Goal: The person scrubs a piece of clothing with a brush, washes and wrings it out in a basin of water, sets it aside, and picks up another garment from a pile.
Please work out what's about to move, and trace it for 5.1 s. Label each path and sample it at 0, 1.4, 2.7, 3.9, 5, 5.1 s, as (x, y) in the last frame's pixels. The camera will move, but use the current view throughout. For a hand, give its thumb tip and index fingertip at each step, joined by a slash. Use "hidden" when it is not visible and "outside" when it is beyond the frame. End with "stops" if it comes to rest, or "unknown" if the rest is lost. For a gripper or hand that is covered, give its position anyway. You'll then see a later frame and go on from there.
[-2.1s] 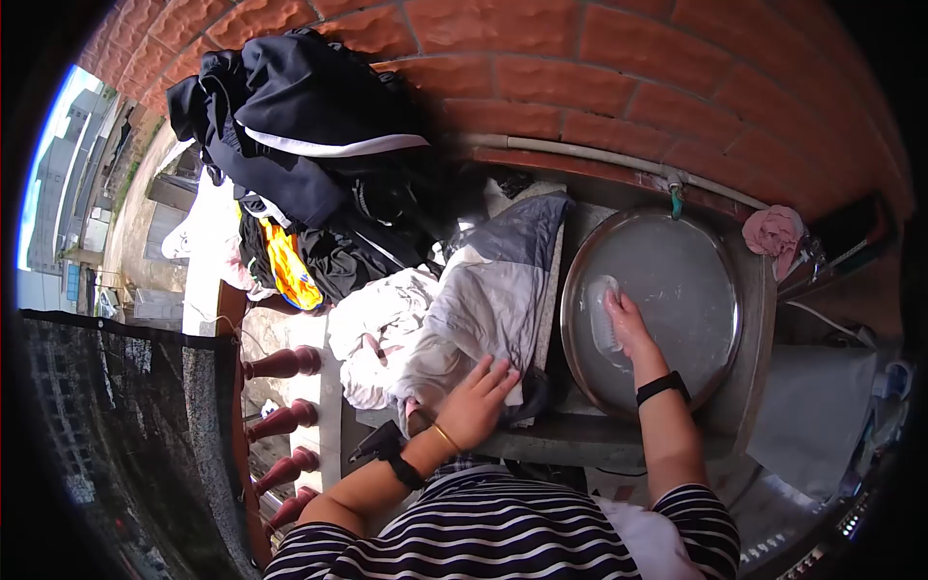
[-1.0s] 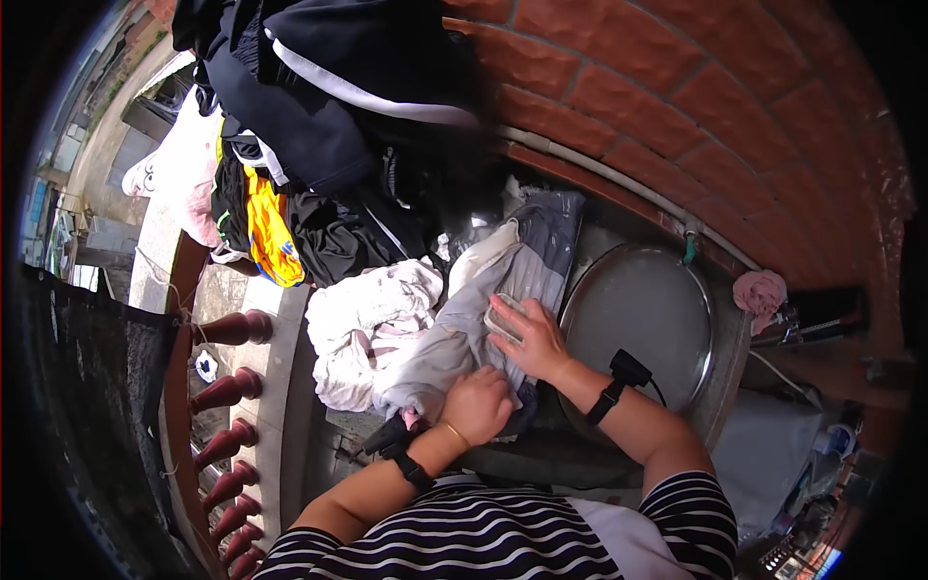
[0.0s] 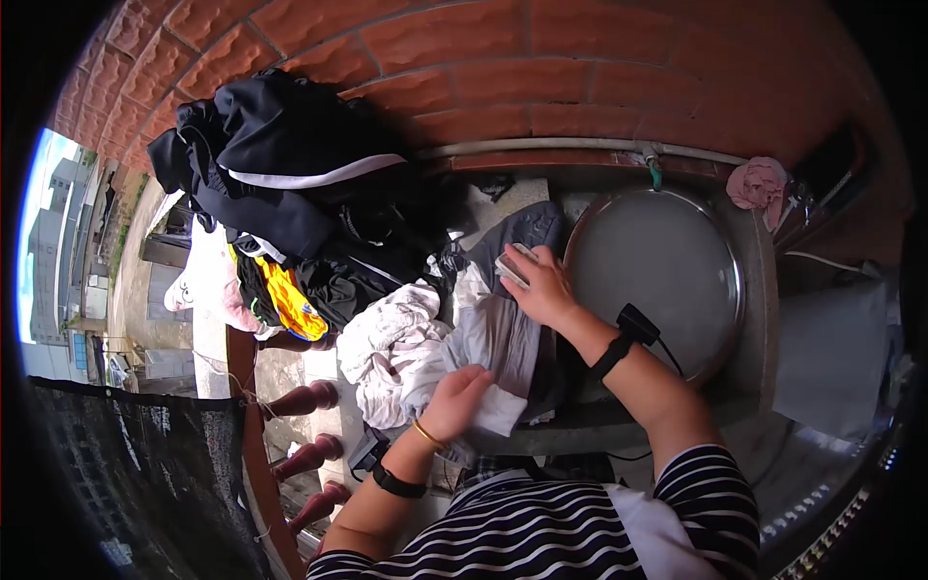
white scrub brush: (515, 265) (591, 264) (682, 296) (452, 245) (584, 295) (646, 316)
light gray and blue garment: (500, 319) (497, 359) (513, 306) (493, 298) (507, 303) (513, 316)
left hand: (489, 372)/(490, 386) (397, 364)/(384, 359) (501, 416)/(496, 384) (543, 441)/(545, 391) (455, 307)/(458, 321) (449, 344)/(457, 354)
right hand: (505, 278)/(508, 244) (572, 254)/(566, 249) (665, 295)/(690, 290) (459, 263)/(436, 235) (579, 264)/(560, 271) (653, 284)/(621, 285)

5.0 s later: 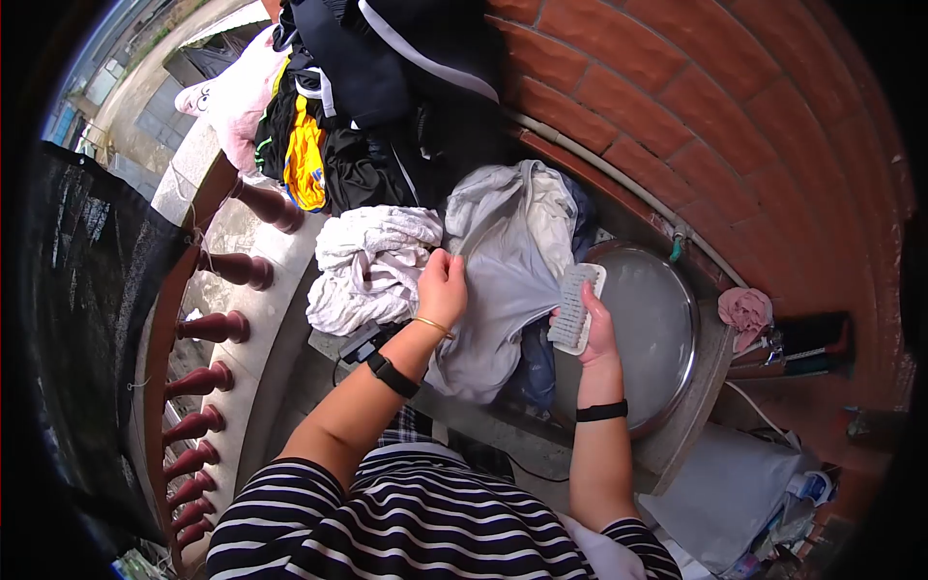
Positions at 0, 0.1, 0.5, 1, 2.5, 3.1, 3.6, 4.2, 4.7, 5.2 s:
white scrub brush: (576, 307) (619, 352) (549, 370) (483, 272) (605, 358) (530, 300) (593, 248) (529, 247) (506, 199) (530, 181)
light gray and blue garment: (508, 275) (510, 289) (506, 294) (492, 276) (528, 287) (523, 313) (523, 306) (496, 287) stops
left hand: (460, 253)/(454, 267) (436, 283)/(439, 296) (475, 395)/(477, 373) (469, 388)/(466, 384) (530, 325)/(511, 321) (494, 309)/(477, 304) (504, 298)/(494, 294) (451, 332)/(428, 328) (448, 348)/(428, 353) (449, 338)/(428, 341)
right hand: (588, 279)/(564, 276) (639, 330)/(611, 317) (531, 384)/(543, 346) (474, 289)/(464, 257) (628, 329)/(621, 337) (512, 309)/(518, 274) (585, 226)/(584, 229) (513, 249)/(535, 218) (486, 211)/(496, 181) (512, 181)/(526, 159)

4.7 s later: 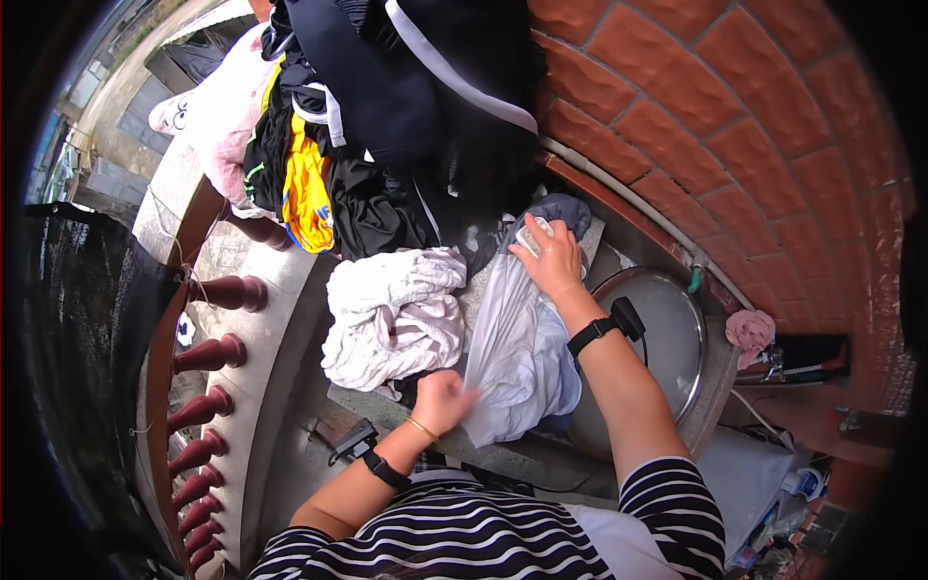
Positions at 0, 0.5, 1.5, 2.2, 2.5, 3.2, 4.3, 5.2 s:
white scrub brush: (534, 235) (556, 212) (497, 365) (570, 226) (597, 300) (570, 414) (604, 371) (546, 228)
light gray and blue garment: (522, 331) (525, 326) (529, 342) (520, 340) (535, 336) (480, 288) (499, 306) (470, 284)
left hand: (476, 392)/(455, 397) (477, 382)/(456, 387) (481, 425)/(488, 416) (480, 411)/(491, 402) (459, 387)/(493, 373) (554, 379)/(554, 347) (488, 344)/(471, 344) (438, 354)/(429, 377)
right hand: (512, 248)/(523, 215) (537, 212)/(551, 187) (490, 373)/(489, 335) (554, 226)/(569, 201) (595, 265)/(610, 263) (573, 386)/(567, 377) (622, 348)/(600, 347) (528, 232)/(544, 207)

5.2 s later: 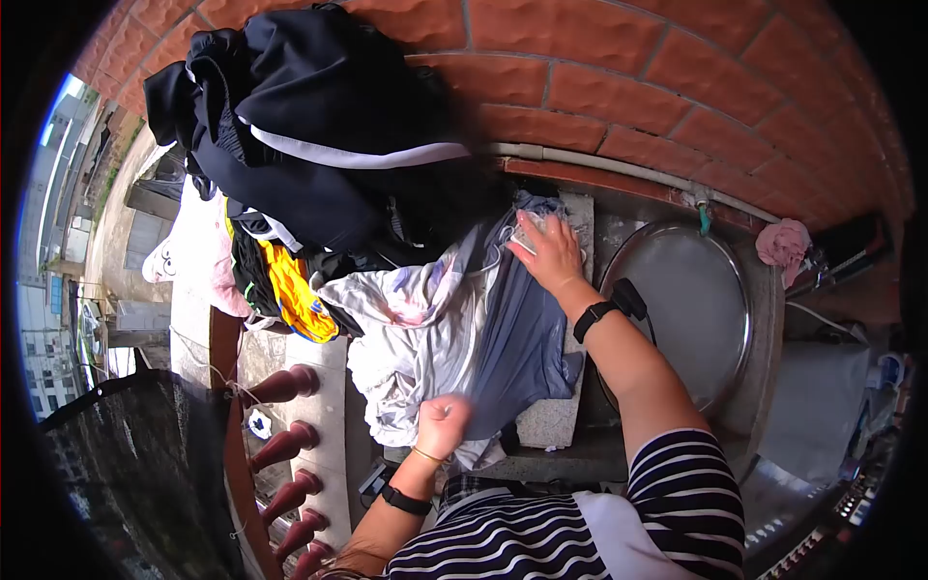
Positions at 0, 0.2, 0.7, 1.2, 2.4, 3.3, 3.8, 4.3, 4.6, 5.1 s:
white scrub brush: (528, 233) (508, 294) (508, 280) (558, 231) (528, 211) (562, 210) (575, 214) stops
light gray and blue garment: (471, 319) (477, 320) (487, 321) (513, 307) (489, 335) (496, 347) (630, 409) (555, 375) (551, 385) (551, 384)
left hand: (465, 393)/(463, 417) (461, 386)/(462, 410) (464, 390)/(463, 410) (504, 378)/(497, 365) (562, 419)/(552, 411) (411, 311)/(389, 289) (584, 420)/(560, 406) (533, 319)/(530, 306) (546, 309)/(536, 311) (540, 295)/(533, 301)
right hand: (512, 244)/(518, 213) (492, 310)/(502, 269) (497, 299)/(504, 258) (556, 240)/(589, 214) (517, 222)/(525, 197) (531, 240)/(508, 213) (575, 241)/(581, 223) (557, 306)/(564, 322) (553, 308)/(563, 314) (546, 297)/(553, 303)

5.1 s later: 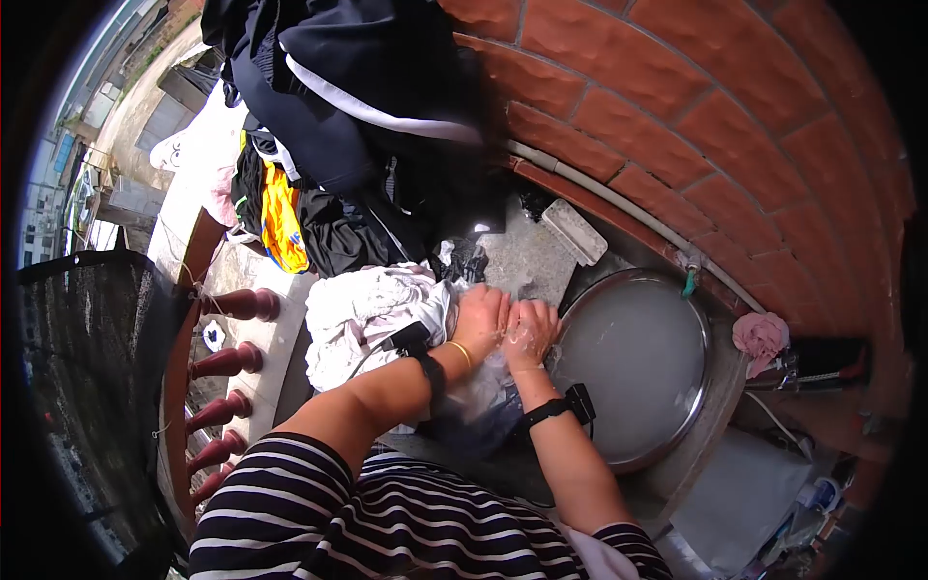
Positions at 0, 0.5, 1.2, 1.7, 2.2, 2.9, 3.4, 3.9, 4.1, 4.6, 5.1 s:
light gray and blue garment: (489, 384) (479, 379) (484, 383) (475, 364) (483, 378) (493, 370) (488, 371) (482, 392) (535, 380) (522, 325) (530, 341)
left hand: (506, 297)/(498, 301) (511, 292)/(504, 301) (515, 292)/(487, 277) (491, 271)/(486, 278) (494, 302)/(487, 303) (520, 280)/(504, 277) (501, 379)/(495, 358) (515, 320)/(492, 333) (567, 299)/(550, 316) (499, 375)/(496, 345) (545, 279)/(549, 250)
right hand: (511, 302)/(517, 309) (513, 299)/(521, 310) (529, 302)/(543, 311) (510, 290)/(515, 302) (512, 314)/(518, 318) (517, 292)/(532, 286) (491, 368)/(495, 358) (514, 327)/(505, 340) (570, 335)/(575, 345) (630, 383)/(640, 386) (628, 346)/(639, 343)

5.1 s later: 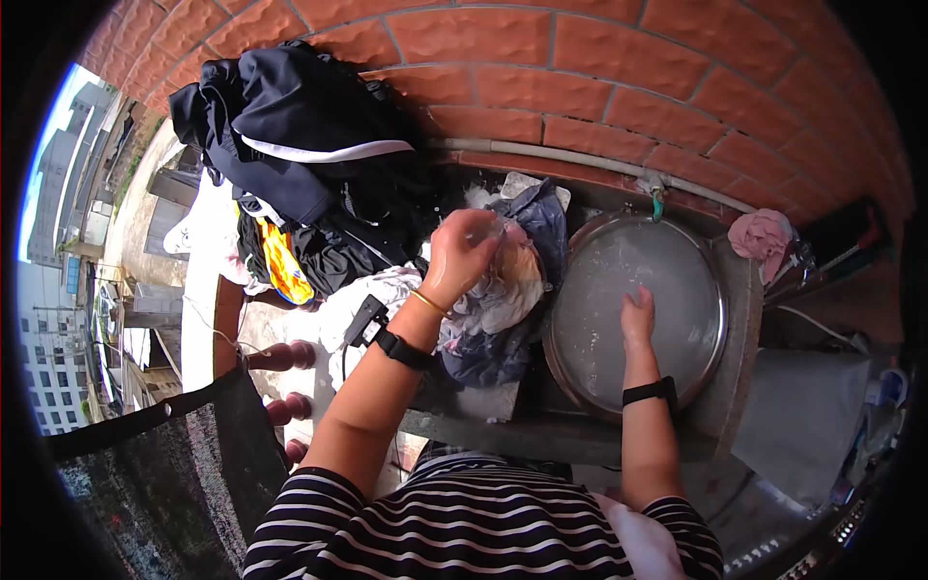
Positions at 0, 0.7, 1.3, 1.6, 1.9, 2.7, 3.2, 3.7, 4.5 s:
light gray and blue garment: (500, 297) (488, 311) (495, 331) (490, 358) (479, 338) (480, 325) (483, 356) (474, 360) (486, 349)
left hand: (496, 239)/(490, 214) (502, 379)/(491, 329) (493, 242)/(492, 234) (490, 293)/(486, 299) (495, 255)/(492, 257) (409, 299)/(405, 288) (489, 339)/(484, 334) (483, 340)/(478, 343) (498, 347)/(492, 331)
right hand: (626, 288)/(639, 283) (492, 256)/(508, 242) (516, 226)/(522, 223) (493, 298)/(501, 296) (503, 267)/(512, 266) (491, 249)/(503, 252) (492, 342)/(495, 343) (485, 344)/(494, 350) (484, 335)/(495, 324)

